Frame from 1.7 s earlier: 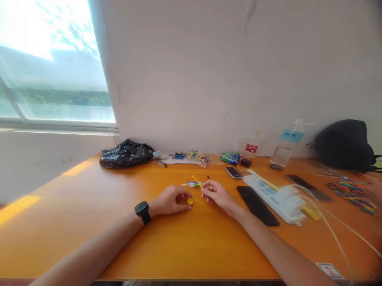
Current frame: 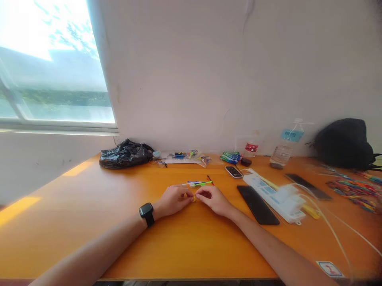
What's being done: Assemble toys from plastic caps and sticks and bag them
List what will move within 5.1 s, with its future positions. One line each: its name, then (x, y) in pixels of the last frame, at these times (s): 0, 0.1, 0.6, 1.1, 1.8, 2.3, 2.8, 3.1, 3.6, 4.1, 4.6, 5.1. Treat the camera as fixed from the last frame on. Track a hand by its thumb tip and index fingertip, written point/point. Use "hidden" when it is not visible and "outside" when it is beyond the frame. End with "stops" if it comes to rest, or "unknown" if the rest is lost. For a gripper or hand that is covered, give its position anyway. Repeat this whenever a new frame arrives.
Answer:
red plastic stick: (216, 187) (216, 187) (216, 187) (216, 187) (216, 187) (216, 187) (216, 187) (216, 187) hidden hidden hidden (217, 177)
left hand: (193, 198)/(193, 200) (193, 198)/(193, 200) (194, 198)/(194, 200) (195, 199)/(193, 200) (194, 201)/(191, 203) (194, 201)/(193, 203) (194, 205)/(191, 206) (194, 206)/(192, 206) (183, 181)/(183, 185) (178, 179)/(177, 184) (175, 184)/(170, 191) (174, 171)/(172, 183)
right hand: (196, 195)/(195, 198) (196, 195)/(195, 198) (196, 195)/(196, 197) (196, 196)/(196, 197) (196, 198)/(196, 200) (196, 198)/(197, 201) (196, 198)/(197, 201) (196, 197)/(197, 200) (203, 182)/(202, 192) (212, 177)/(212, 184) (217, 186)/(218, 188) (225, 184)/(224, 182)

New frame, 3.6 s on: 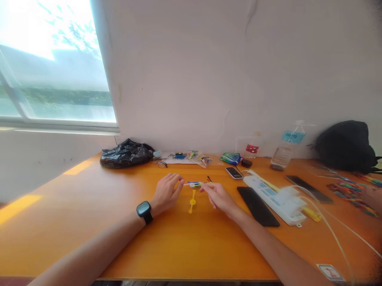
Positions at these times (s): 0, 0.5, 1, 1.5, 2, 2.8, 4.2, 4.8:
yellow plastic cap: (192, 203) (192, 203) (192, 203) (192, 203) (192, 203) (195, 206) (197, 187) (197, 187)
yellow plastic stick: (193, 201) (193, 201) (193, 201) (193, 201) (193, 201) (195, 204) (198, 188) (198, 188)
red plastic stick: hidden hidden hidden (217, 178) (202, 181) (202, 199) (211, 187) (209, 184)
black plastic cap: hidden hidden hidden (171, 183) (172, 185) (173, 188) (179, 194) (181, 194)
left hand: (183, 181)/(183, 185) (178, 179)/(177, 184) (175, 184)/(170, 191) (174, 171)/(172, 184) (183, 185)/(176, 190) (185, 192)/(179, 194) (176, 199)/(182, 194) (180, 196)/(181, 190)
right hand: (203, 182)/(202, 193) (212, 178)/(212, 185) (217, 187)/(218, 189) (225, 185)/(224, 183) (212, 180)/(211, 183) (204, 199)/(201, 198) (214, 183)/(213, 185) (209, 187)/(207, 187)

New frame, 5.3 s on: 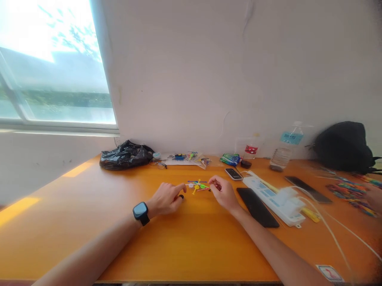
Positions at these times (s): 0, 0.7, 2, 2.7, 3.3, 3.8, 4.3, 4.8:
red plastic stick: (207, 186) (205, 188) (199, 190) (197, 199) (195, 200) (198, 198) stops
left hand: (180, 196)/(185, 194) (193, 210)/(182, 203) (192, 201)/(196, 189) (195, 207)/(194, 207) (195, 206)/(193, 206) (193, 199)/(192, 193) (194, 206)/(196, 206) (193, 197)/(196, 188)
right hand: (211, 185)/(210, 186) (204, 189)/(202, 191) (208, 189)/(206, 190) (196, 199)/(196, 198) (196, 197)/(199, 199) (211, 186)/(210, 192) (202, 196)/(201, 193) (205, 193)/(205, 194)

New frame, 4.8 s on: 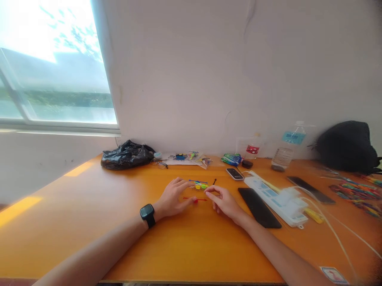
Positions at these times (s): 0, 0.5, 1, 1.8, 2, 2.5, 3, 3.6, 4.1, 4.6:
red plastic cap: (195, 200) (196, 205) (196, 205) (196, 205) (196, 205) (196, 205) (195, 205) (198, 192) stops
red plastic stick: (200, 199) (197, 203) (197, 203) (197, 203) (197, 203) (197, 203) (195, 203) (197, 190) stops
black plastic cap: hidden hidden (177, 188) (175, 187) (176, 188) (176, 187) (176, 187) (177, 188) (177, 190) (183, 195)
black plastic stick: (214, 182) (214, 182) (214, 182) (215, 187) (216, 192) (219, 177) (202, 215) (202, 195) stops
left hand: (195, 197)/(197, 187) (181, 180)/(182, 183) (181, 185)/(181, 187) (178, 189)/(180, 188) (178, 190)/(181, 189) (178, 189)/(181, 189) (178, 189)/(180, 189) (178, 190)/(181, 189) (178, 192)/(182, 190) (191, 210)/(200, 211)
right hand: (206, 192)/(206, 194) (218, 180)/(214, 192) (218, 183)/(215, 188) (221, 189)/(215, 186) (222, 190)/(220, 191) (224, 180)/(225, 182) (208, 211)/(208, 208) (206, 198)/(208, 198) (210, 198)/(208, 196) (208, 198)/(208, 200)

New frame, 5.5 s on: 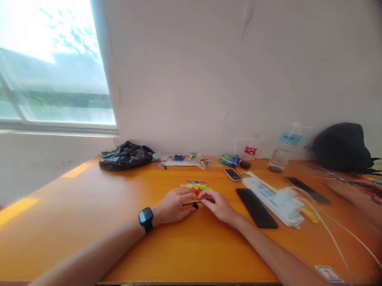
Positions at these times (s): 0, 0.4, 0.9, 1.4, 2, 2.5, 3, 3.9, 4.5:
left hand: (196, 208)/(202, 200) (195, 209)/(199, 209) (195, 208)/(200, 207) (194, 208)/(196, 208) (195, 211)/(195, 210) (191, 205)/(199, 196) (197, 206)/(197, 206) (188, 188)/(191, 189) (190, 194)/(198, 196)
right hand: (200, 200)/(201, 201) (200, 200)/(200, 203) (201, 200)/(204, 207) (201, 201)/(204, 206) (201, 201)/(203, 207) (211, 187)/(211, 196) (210, 187)/(210, 195) (213, 183)/(215, 197) (206, 189)/(203, 197)

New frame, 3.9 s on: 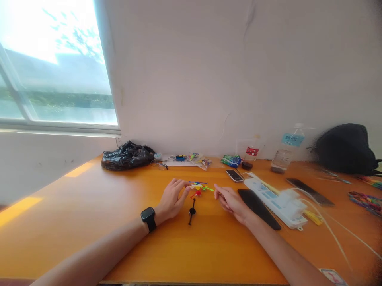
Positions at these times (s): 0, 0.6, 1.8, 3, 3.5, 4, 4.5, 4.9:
red plastic cap: (198, 193) (198, 193) (198, 193) (198, 193) (198, 193) (194, 191) (190, 190) (190, 190)
black plastic cap: (192, 211) (192, 211) (192, 211) (194, 214) (192, 202) (191, 196) (190, 192) (189, 192)
black plastic stick: (192, 211) (192, 211) (192, 211) (194, 214) (193, 200) (193, 195) (195, 192) (195, 192)
left hand: (189, 188)/(193, 189) (192, 194)/(200, 197) (190, 189)/(197, 193) (199, 225)/(205, 195) (196, 208)/(199, 187) (197, 201)/(194, 178) (199, 195)/(199, 183) (199, 195)/(197, 184)
right hand: (215, 184)/(216, 198) (208, 190)/(205, 197) (207, 187)/(201, 191) (211, 186)/(210, 198) (210, 189)/(211, 186) (200, 188)/(199, 180) (216, 173)/(212, 173) (213, 171)/(211, 168)

